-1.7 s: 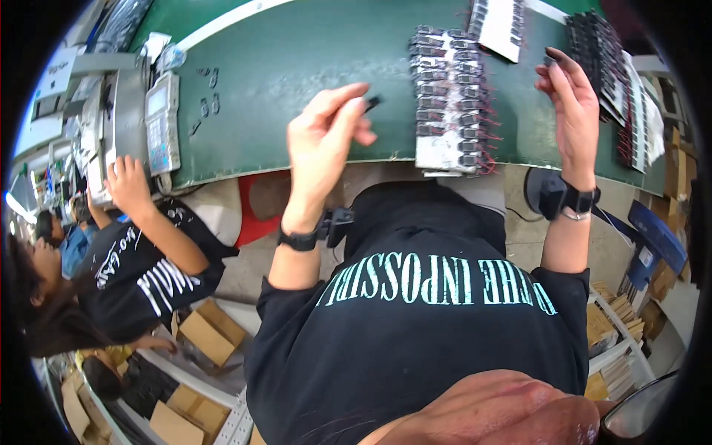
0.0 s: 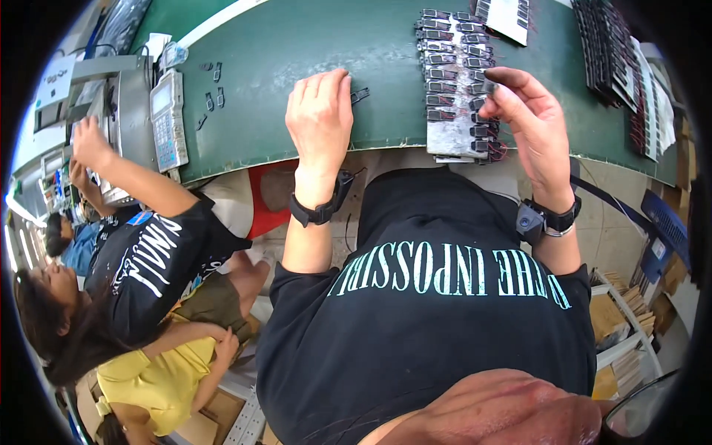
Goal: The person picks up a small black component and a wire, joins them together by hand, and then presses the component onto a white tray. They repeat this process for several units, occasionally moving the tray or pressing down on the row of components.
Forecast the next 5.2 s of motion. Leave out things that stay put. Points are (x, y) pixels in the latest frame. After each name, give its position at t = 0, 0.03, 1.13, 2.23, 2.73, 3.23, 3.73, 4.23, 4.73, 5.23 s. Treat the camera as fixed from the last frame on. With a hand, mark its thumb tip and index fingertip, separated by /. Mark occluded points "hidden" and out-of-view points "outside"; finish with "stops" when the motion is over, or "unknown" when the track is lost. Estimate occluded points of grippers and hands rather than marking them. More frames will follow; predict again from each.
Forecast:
black plastic housing: (358, 96) (358, 96) (438, 83) (451, 96) (448, 97) (449, 102) (452, 106) (436, 131) (447, 113) (447, 113)
small black wired component: (478, 103) (488, 91) (452, 85) (455, 97) (452, 98) (451, 102) (454, 107) (435, 131) (444, 113) (444, 113)
small black wired component: hidden hidden hidden hidden hidden hidden hidden hidden (518, 16) (509, 3)
left hand: (352, 83)/(346, 76) (352, 83)/(345, 76) (421, 98)/(418, 78) (444, 107)/(451, 86) (442, 111)/(444, 83) (442, 113)/(443, 89) (446, 115)/(446, 97) (422, 130)/(417, 124) (423, 126)/(416, 118) (244, 75)/(239, 77)
right hand: (502, 91)/(487, 78) (501, 91)/(486, 78) (465, 88)/(454, 76) (466, 99)/(463, 87) (466, 99)/(462, 88) (464, 104)/(461, 95) (465, 107)/(459, 90) (511, 99)/(503, 69) (530, 26)/(525, 14) (513, 10)/outside

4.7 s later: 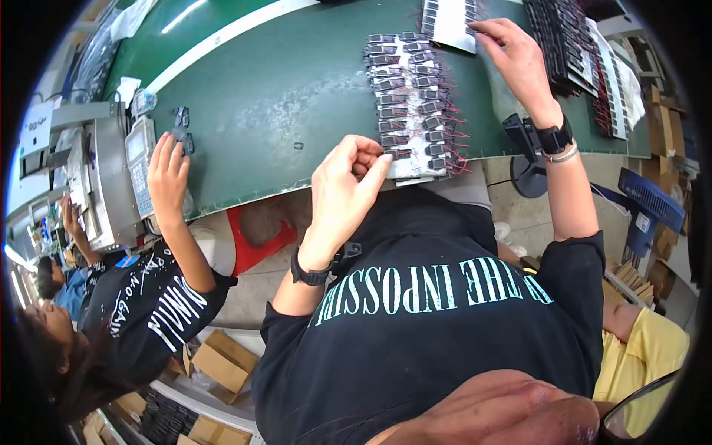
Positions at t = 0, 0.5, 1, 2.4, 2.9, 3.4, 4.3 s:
black plastic housing: hidden hidden (234, 132) (319, 110) (408, 121) (420, 127) (424, 133)
small black wired component: (472, 30) (464, 16) (472, 32) (459, 87) (447, 112) (437, 136) (423, 131)
black plastic housing: hidden hidden (208, 138) (223, 136) stops
left hand: (385, 159)/(378, 151) (211, 122)/(207, 124) (242, 132)/(236, 128) (317, 123)/(307, 105) (394, 135)/(389, 107) (408, 141)/(407, 117) (413, 142)/(408, 125)
right hand: (484, 39)/(479, 26) (467, 22)/(463, 12) (472, 35)/(471, 26) (467, 85)/(447, 72) (457, 122)/(438, 105) (448, 140)/(436, 120) (433, 136)/(436, 128)

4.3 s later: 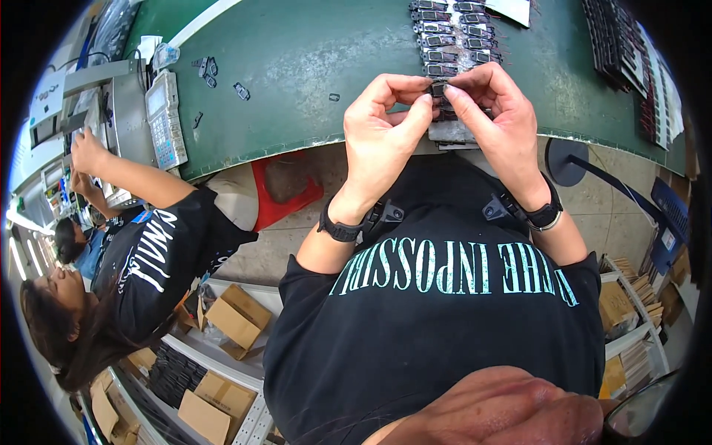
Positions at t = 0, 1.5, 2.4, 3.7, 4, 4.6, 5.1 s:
black plastic housing: (438, 89) (420, 119) (445, 128) (445, 128) hidden hidden hidden
small black wired component: (441, 89) (421, 120) (435, 128) hidden hidden hidden hidden
left hand: (429, 99)/(425, 82) (409, 116)/(405, 110) (412, 136)/(411, 128) (487, 156)/(436, 60) (479, 155)/(466, 70) (475, 150)/(477, 92) (458, 155)/(468, 94)
right hand: (451, 95)/(454, 87) (497, 87)/(487, 67) (513, 135)/(510, 106) (517, 102)/(502, 58) (535, 104)/(513, 63) (548, 101)/(525, 64) unknown

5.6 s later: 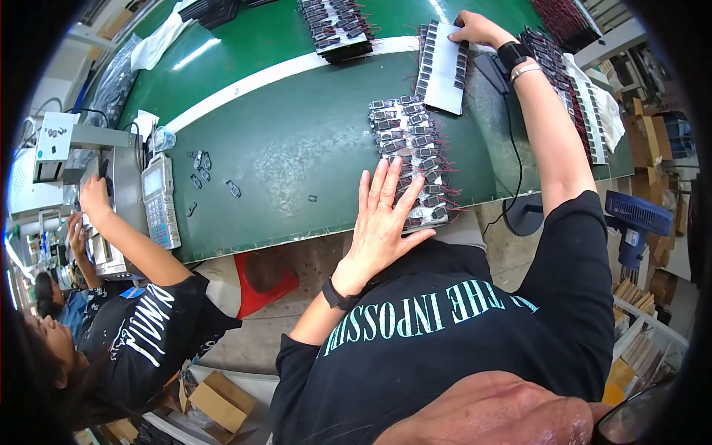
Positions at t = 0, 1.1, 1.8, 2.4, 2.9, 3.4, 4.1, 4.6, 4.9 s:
black plastic housing: (233, 188) (233, 188) (233, 188) (233, 188) (233, 188) (233, 188) (253, 196) (303, 182) (384, 185)
small black wired component: hidden hidden hidden hidden hidden hidden (486, 113) (472, 153) (448, 183)
white tray lined with black components: (445, 68) (404, 155) (394, 155) (406, 169) (420, 176) stops
left hand: (426, 231)/(423, 177) (389, 195)/(384, 182) (282, 202)/(278, 197) (262, 210)/(260, 205) (290, 207)/(289, 201) (291, 215)/(286, 211) (258, 198)/(249, 196) (301, 185)/(298, 177) (378, 189)/(379, 174)
right hand: (454, 32)/(457, 23) (394, 99)/(392, 88) (365, 100)/(361, 94) (377, 112)/(375, 104) (388, 104)/(382, 94) (437, 122)/(432, 114) (488, 121)/(480, 111) (479, 157)/(465, 142) (455, 182)/(446, 167)

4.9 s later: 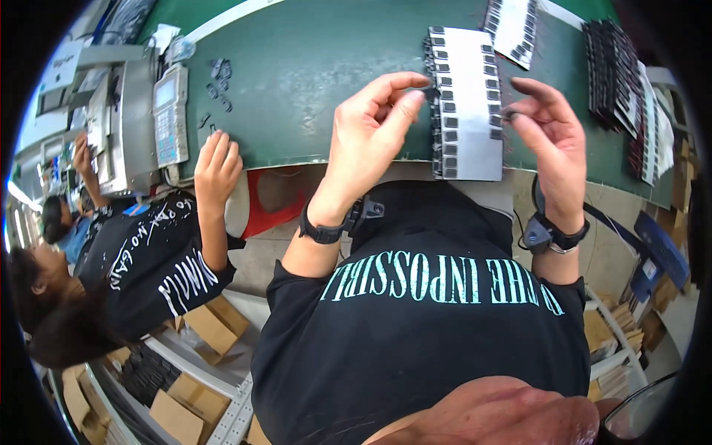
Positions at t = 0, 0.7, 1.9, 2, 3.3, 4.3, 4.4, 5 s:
black plastic housing: (428, 93) (476, 114) (491, 131) (490, 132) (470, 143) (410, 86) (419, 77) (422, 58)
small black wired component: (510, 115) (505, 118) (503, 130) (500, 130) (471, 143) (411, 85) (420, 76) (423, 59)
left hand: (418, 100)/(423, 84) (463, 128)/(470, 101) (482, 146)/(484, 117) (483, 147)/(485, 117) (461, 149)/(457, 143) (397, 87)/(396, 80) (407, 77)/(407, 70) (410, 64)/(410, 54)
right hand: (519, 117)/(510, 95) (518, 118)/(508, 100) (514, 139)/(509, 120) (512, 139)/(506, 119) (480, 154)/(473, 126) (493, 51)/(491, 42) (500, 53)/(500, 44) (543, 65)/(542, 58)

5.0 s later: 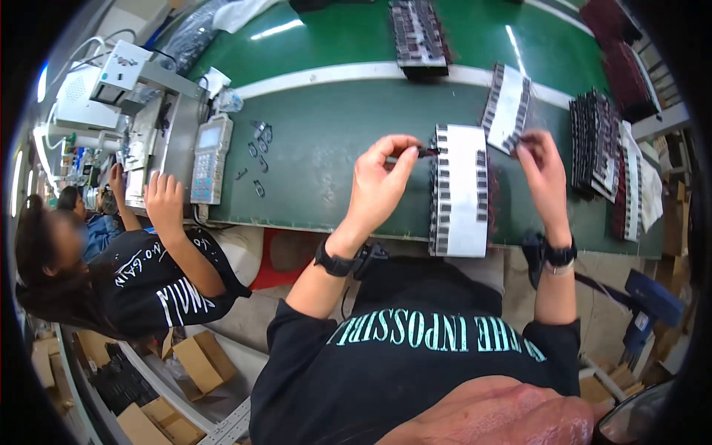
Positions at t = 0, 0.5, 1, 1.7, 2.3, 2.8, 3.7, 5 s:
black plastic housing: (424, 151) (498, 143) (532, 127) (539, 119) (494, 160) (446, 189) (415, 108) (415, 108)
small black wired component: (425, 151) (498, 142) (532, 125) (539, 118) (494, 160) (446, 189) (411, 109) (411, 109)
plain white tray: hidden outside outside (372, 38) (397, 162) stops
bunch of black plastic housings: (260, 138) (260, 138) (260, 138) (260, 138) (260, 138) (260, 138) (260, 138) (338, 141)
left hand: (414, 156)/(415, 147) (492, 134)/(488, 120) outside outside (412, 217)/(411, 199) (432, 190)/(430, 180) (385, 109)/(379, 99) (338, 149)/(335, 137)
right hand: (519, 151)/(519, 145) (504, 147)/(496, 148) (537, 135)/(530, 131) (543, 131)/(536, 126) (506, 163)/(498, 159) (460, 190)/(456, 187) (528, 176)/(525, 159) (522, 183)/(516, 168)

